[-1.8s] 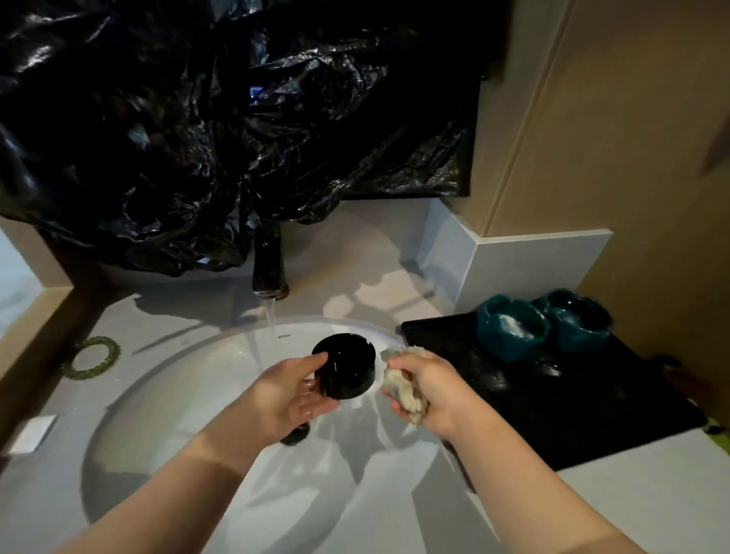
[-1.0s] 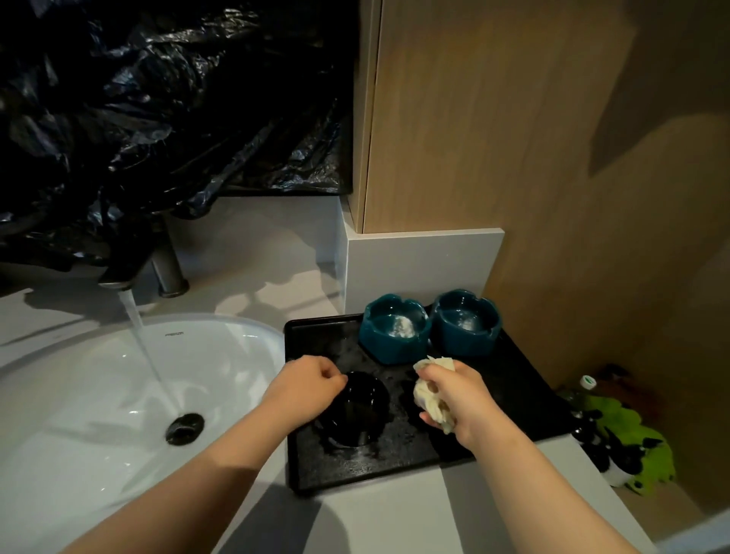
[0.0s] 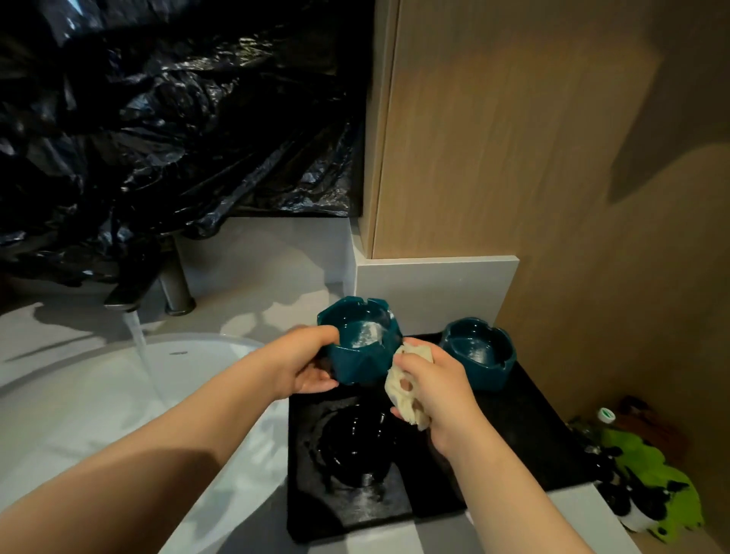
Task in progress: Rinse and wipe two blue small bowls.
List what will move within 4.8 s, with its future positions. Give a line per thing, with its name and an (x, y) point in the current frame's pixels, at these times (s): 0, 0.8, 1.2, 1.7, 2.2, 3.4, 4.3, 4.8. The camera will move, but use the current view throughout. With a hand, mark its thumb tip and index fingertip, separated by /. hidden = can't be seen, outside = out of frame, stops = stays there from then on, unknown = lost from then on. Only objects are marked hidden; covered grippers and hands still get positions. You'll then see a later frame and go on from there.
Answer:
faceted teal bowl: (359, 339) (128, 367) (151, 376) (116, 390) (138, 388) (108, 399) (125, 388) (116, 393)
cream patterned cloth: (407, 386) (178, 417) (203, 400) (203, 404) (198, 400) (190, 404) (165, 370) (162, 380)
left hand: (338, 348)/(341, 348) (116, 365)/(130, 358) (140, 380)/(135, 370) (114, 374)/(111, 385) (136, 376)/(124, 362) (114, 392)/(114, 365) (122, 383)/(120, 360) (121, 382)/(114, 365)
right hand: (394, 354)/(394, 339) (180, 397)/(184, 394) (201, 380)/(203, 383) (204, 382)/(203, 387) (206, 386)/(197, 386) (206, 350)/(212, 368) (153, 395)/(169, 378) (156, 372)/(185, 354)

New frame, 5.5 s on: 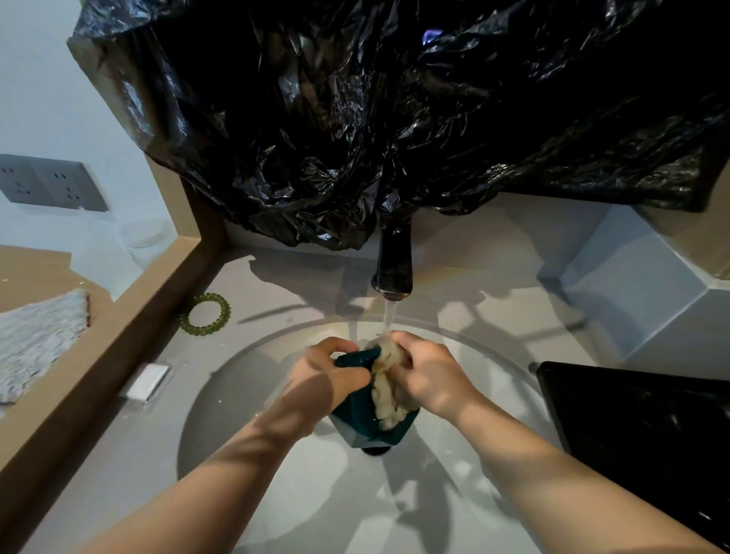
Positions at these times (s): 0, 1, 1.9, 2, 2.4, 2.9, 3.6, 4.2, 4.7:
faceted teal bowl: (371, 400) (372, 367) (377, 402) (368, 379) (380, 415) (371, 382) (370, 376) (380, 429) (369, 382)
cream patterned cloth: (389, 383) (385, 396) (388, 397) (382, 382) (395, 431) (367, 434) (370, 431) (397, 419) (377, 422)
left hand: (369, 379)/(366, 355) (370, 357)/(370, 339) (365, 387)/(369, 385) (359, 368)/(361, 365) (375, 398)/(378, 394) (364, 379)/(362, 373) (362, 376)/(371, 360) (386, 406)/(388, 406) (356, 380)/(366, 369)
right hand: (387, 361)/(373, 339) (386, 375)/(383, 374) (379, 363)/(374, 346) (390, 365)/(388, 358) (367, 364)/(365, 370) (366, 418)/(365, 412) (368, 408)/(366, 404) (378, 388)/(358, 376) (385, 412)/(376, 402)

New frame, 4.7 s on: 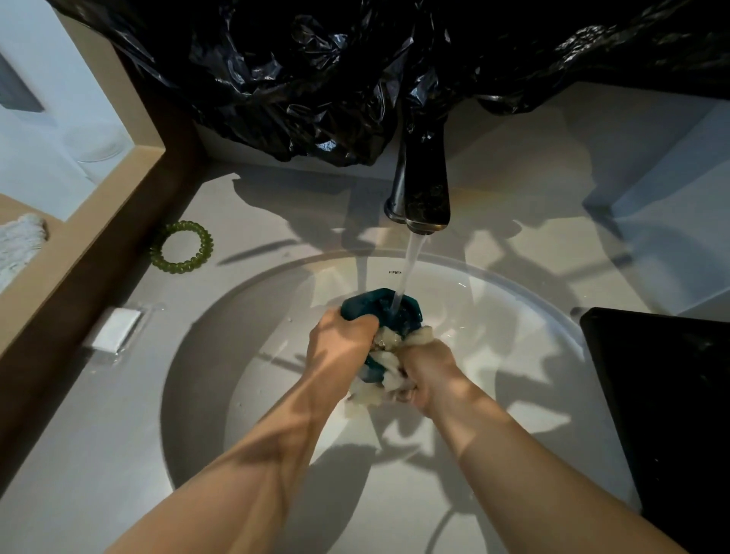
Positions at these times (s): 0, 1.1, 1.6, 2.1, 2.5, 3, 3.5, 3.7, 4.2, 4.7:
faceted teal bowl: (382, 328) (395, 367) (384, 335) (375, 309) (392, 333) (393, 308) (400, 369) (384, 328) (395, 346) (383, 331)
cream patterned cloth: (389, 368) (401, 327) (390, 360) (396, 354) (422, 310) (413, 333) (404, 344) (400, 348) (404, 367) (408, 387)
left hand: (367, 326)/(378, 313) (388, 340)/(391, 334) (367, 319)/(368, 308) (364, 310)/(350, 293) (383, 326)/(379, 303) (413, 329)/(391, 299) (396, 352)/(393, 337) (373, 323)/(361, 304) (390, 338)/(386, 333) (362, 312)/(355, 318)
right hand: (398, 358)/(388, 348) (390, 328)/(382, 314) (395, 354)/(389, 348) (378, 337)/(382, 341) (411, 312)/(412, 302) (409, 312)/(406, 317) (403, 326)/(389, 308) (403, 341)/(402, 336) (416, 319)/(408, 307) (398, 346)/(404, 353)

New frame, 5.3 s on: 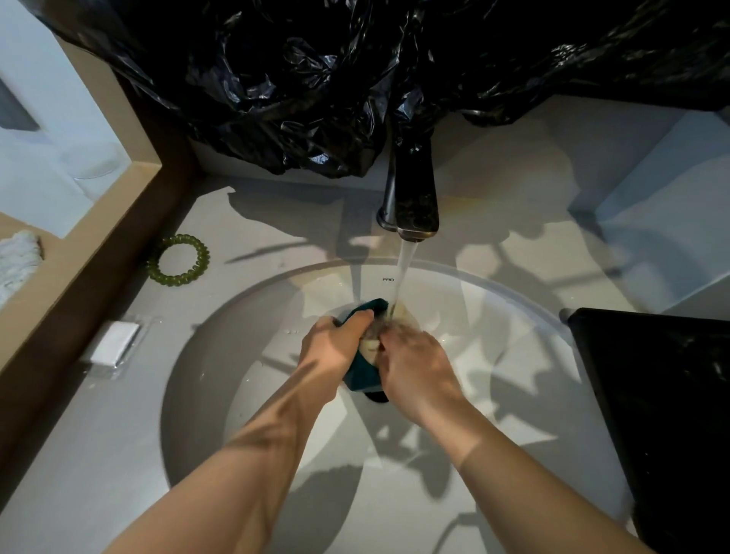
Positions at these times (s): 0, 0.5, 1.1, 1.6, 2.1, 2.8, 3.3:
faceted teal bowl: (367, 346) (375, 352) (371, 359) (375, 357) (370, 355) (379, 359) (401, 367)
cream patterned cloth: (382, 335) (398, 326) (398, 329) (389, 341) (397, 331) (396, 347) hidden
left hand: (372, 308)/(361, 330) (378, 312)/(374, 338) (384, 312)/(377, 336) (380, 313)/(380, 337) (383, 312)/(372, 335) (384, 315)/(374, 340) (378, 306)/(409, 337)
right hand: (383, 345)/(374, 325) (348, 359)/(371, 340) (357, 397)/(365, 339) (370, 398)/(378, 380) (341, 382)/(368, 343) (362, 395)/(371, 348) (392, 351)/(372, 337)

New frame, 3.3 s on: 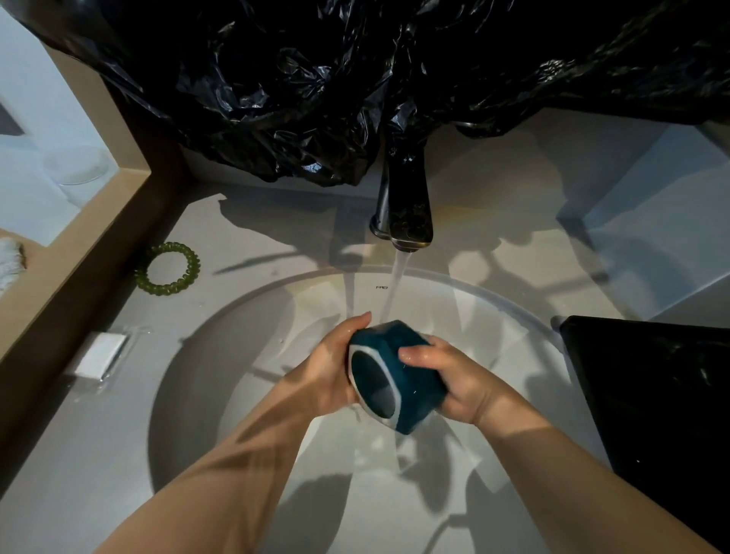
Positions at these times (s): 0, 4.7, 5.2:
cream patterned cloth: hidden (363, 355) (389, 377)
right hand: (387, 361)/(366, 346) (355, 339)/(363, 295) (358, 290)/(351, 288)

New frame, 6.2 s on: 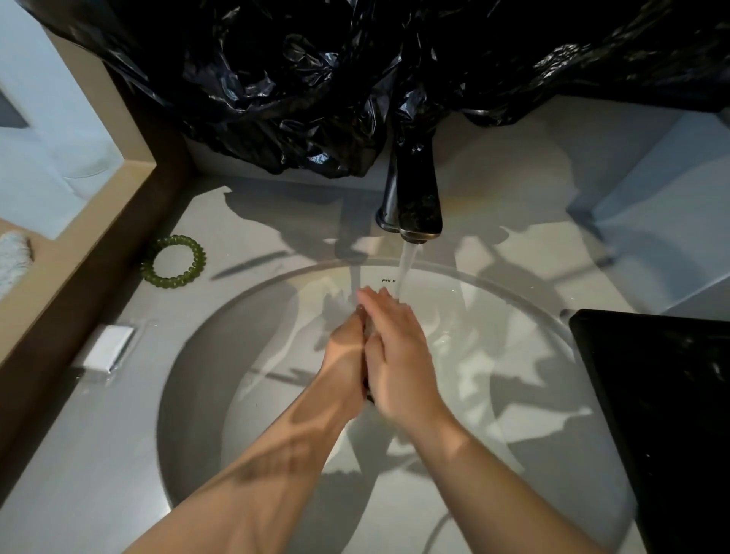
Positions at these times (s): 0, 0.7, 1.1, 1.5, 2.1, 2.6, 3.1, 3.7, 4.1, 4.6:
faceted teal bowl: (395, 338) (394, 336) (393, 345) (378, 349) (372, 336) (376, 349) (373, 347) (372, 342) (391, 335) (381, 328)
cream patterned cloth: (412, 392) (401, 394) (417, 402) (427, 337) (396, 309) hidden hidden hidden (418, 381) (418, 384)
left hand: (355, 316)/(385, 326) (356, 288)/(395, 299) (377, 295)/(401, 329) (376, 302)/(390, 334) (364, 292)/(402, 311) (374, 301)/(405, 325) (373, 301)/(398, 330) (363, 295)/(394, 326) (377, 297)/(399, 321) (361, 274)/(384, 300)
right hand: (368, 317)/(354, 285) (430, 292)/(391, 307) (421, 285)/(412, 310) (470, 260)/(448, 271) (389, 303)/(393, 295) (381, 339)/(366, 335) (379, 334)/(362, 323) (347, 331)/(357, 339) (432, 289)/(397, 312) (432, 336)/(411, 348)

